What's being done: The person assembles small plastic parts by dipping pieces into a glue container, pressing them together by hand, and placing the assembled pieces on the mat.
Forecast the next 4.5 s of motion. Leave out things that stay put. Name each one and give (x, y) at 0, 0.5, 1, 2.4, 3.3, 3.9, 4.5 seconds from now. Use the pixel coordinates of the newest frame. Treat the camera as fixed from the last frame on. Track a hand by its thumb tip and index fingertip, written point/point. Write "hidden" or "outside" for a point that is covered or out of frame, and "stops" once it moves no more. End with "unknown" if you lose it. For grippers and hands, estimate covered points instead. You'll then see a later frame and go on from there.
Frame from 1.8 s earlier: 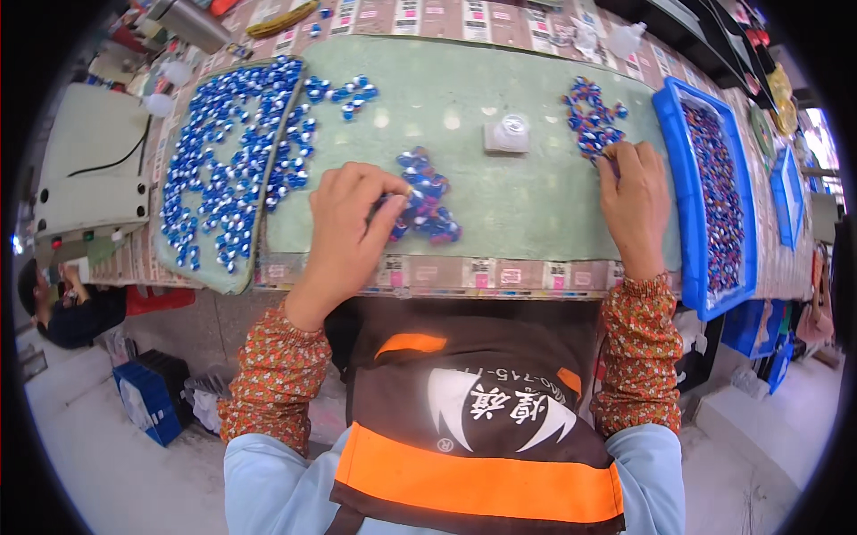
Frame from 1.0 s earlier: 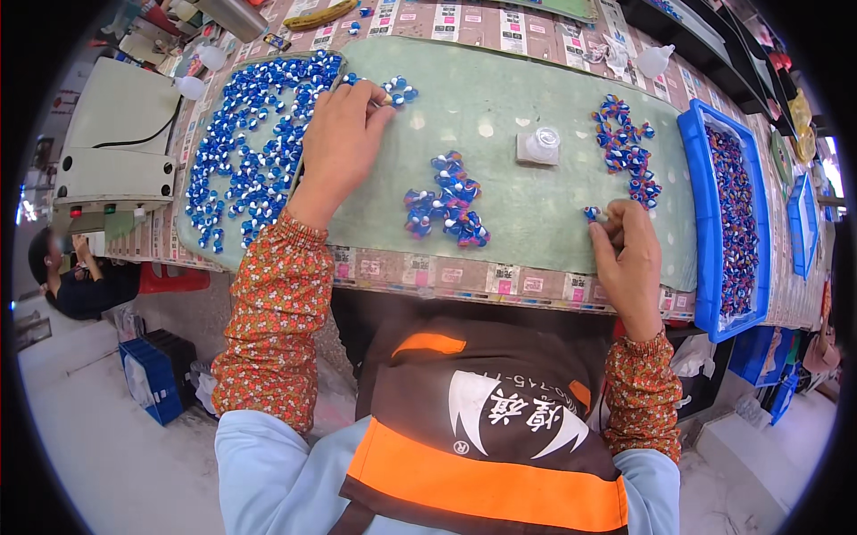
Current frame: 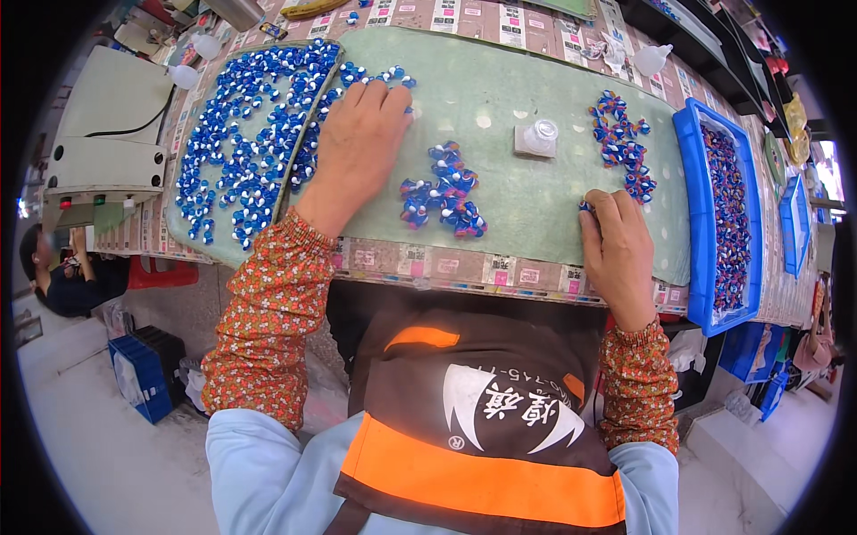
blue and red plastic part: (585, 206) (568, 135) (549, 126) (475, 220) (446, 205) hidden hidden
blue and white plastic part: hidden (401, 118) (431, 180) (462, 217) (435, 203) hidden hidden
left hand: (406, 122)/(402, 104) (406, 132)/(397, 118) (432, 191)/(434, 172) (457, 227)/(455, 208) (441, 213)/(437, 191) (409, 188)/(405, 171) (390, 97)/(383, 87)
right hand: (591, 214)/(593, 199) (577, 143)/(575, 127) (560, 130)/(552, 114) (487, 222)/(493, 222) (505, 221)/(510, 199) (608, 162)/(610, 158) (588, 194)/(594, 186)

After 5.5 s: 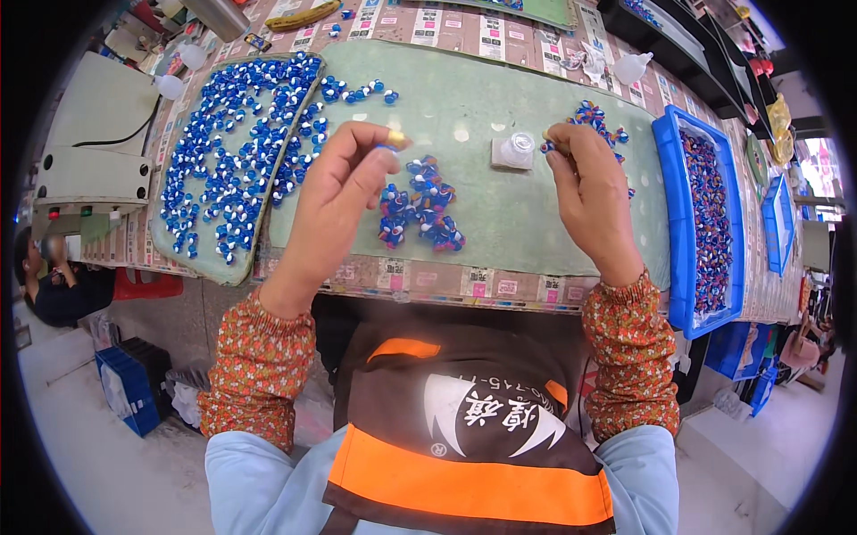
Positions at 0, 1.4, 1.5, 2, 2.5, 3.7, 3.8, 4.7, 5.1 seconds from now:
blue and red plastic part: (546, 146) (451, 212) (453, 216) (457, 234) (458, 238) hidden hidden hidden hidden
blue and white plastic part: (388, 147) (431, 212) (433, 217) (442, 232) (443, 238) hidden hidden hidden hidden
left hand: (385, 159)/(394, 147) (416, 219)/(428, 203) (423, 223)/(428, 208) (438, 246)/(437, 224) (439, 249)/(435, 227) (379, 204)/(375, 188) (375, 196)/(371, 181) (375, 100)/(369, 88) (378, 104)/(368, 92)
right hand: (556, 152)/(554, 137) (462, 224)/(464, 201) (461, 229)/(466, 209) (466, 242)/(472, 237) (464, 245)/(472, 237) (583, 155)/(581, 147) (582, 159)/(578, 149) (589, 202)/(590, 191) (565, 191)/(573, 184)

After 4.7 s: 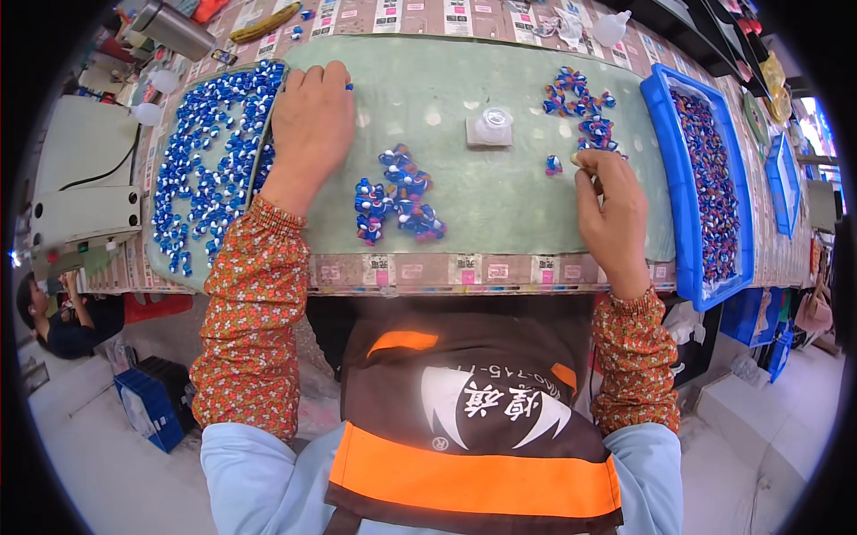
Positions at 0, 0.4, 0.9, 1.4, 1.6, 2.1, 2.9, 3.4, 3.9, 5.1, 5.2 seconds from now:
blue and red plastic part: (553, 165) (549, 161) (531, 127) (501, 113) (504, 113) (461, 172) (442, 224) (450, 220) (450, 224) (439, 274) (440, 277)
blue and white plastic part: hidden (346, 92) (360, 158) (377, 192) (383, 194) (406, 196) (428, 224) (434, 222) (433, 227) (422, 277) (423, 281)
left hand: (346, 95)/(338, 84) (349, 99)/(337, 88) (356, 169)/(361, 153) (379, 204)/(381, 186) (385, 208)/(385, 189) (394, 205)/(409, 187) (426, 237)/(422, 214) (431, 234)/(426, 211) (431, 235)/(426, 218) (422, 284)/(418, 263) (422, 285)/(418, 266)
right hand: (580, 174)/(580, 162) (554, 165)/(561, 156) (543, 133)/(538, 115) (520, 119)/(506, 100) (521, 118)/(510, 102) (482, 179)/(473, 150) (453, 228)/(458, 227) (460, 225)/(462, 221) (457, 231)/(459, 214) (450, 284)/(448, 262) (449, 288)/(445, 266)

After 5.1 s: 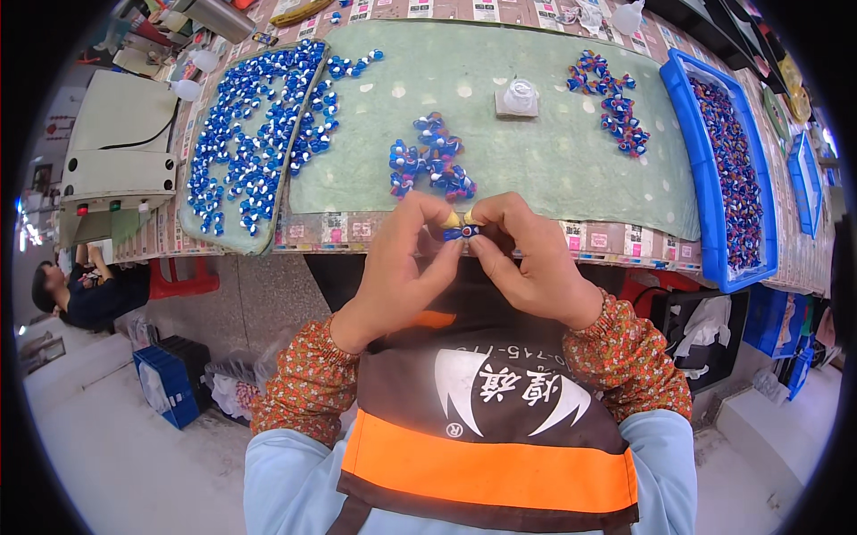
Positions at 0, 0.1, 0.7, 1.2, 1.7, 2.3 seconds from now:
blue and red plastic part: (469, 231) (469, 234) (534, 189) (517, 187) (517, 187) hidden
blue and white plastic part: (451, 234) (452, 237) (518, 184) (504, 183) (504, 183) hidden
pile of assembled blue and red plastic pieces: (431, 162) (431, 162) (431, 162) (431, 162) (431, 162) (456, 148)
left hand: (452, 244)/(448, 222) (452, 246)/(449, 224) (398, 216)/(396, 203) (397, 201)/(374, 164) (446, 234)/(411, 144) (462, 201)/(472, 133)
right hand: (478, 243)/(478, 220) (478, 246)/(474, 222) (534, 201)/(537, 183) (546, 207)/(547, 180) (542, 209)/(540, 177) (483, 174)/(472, 149)

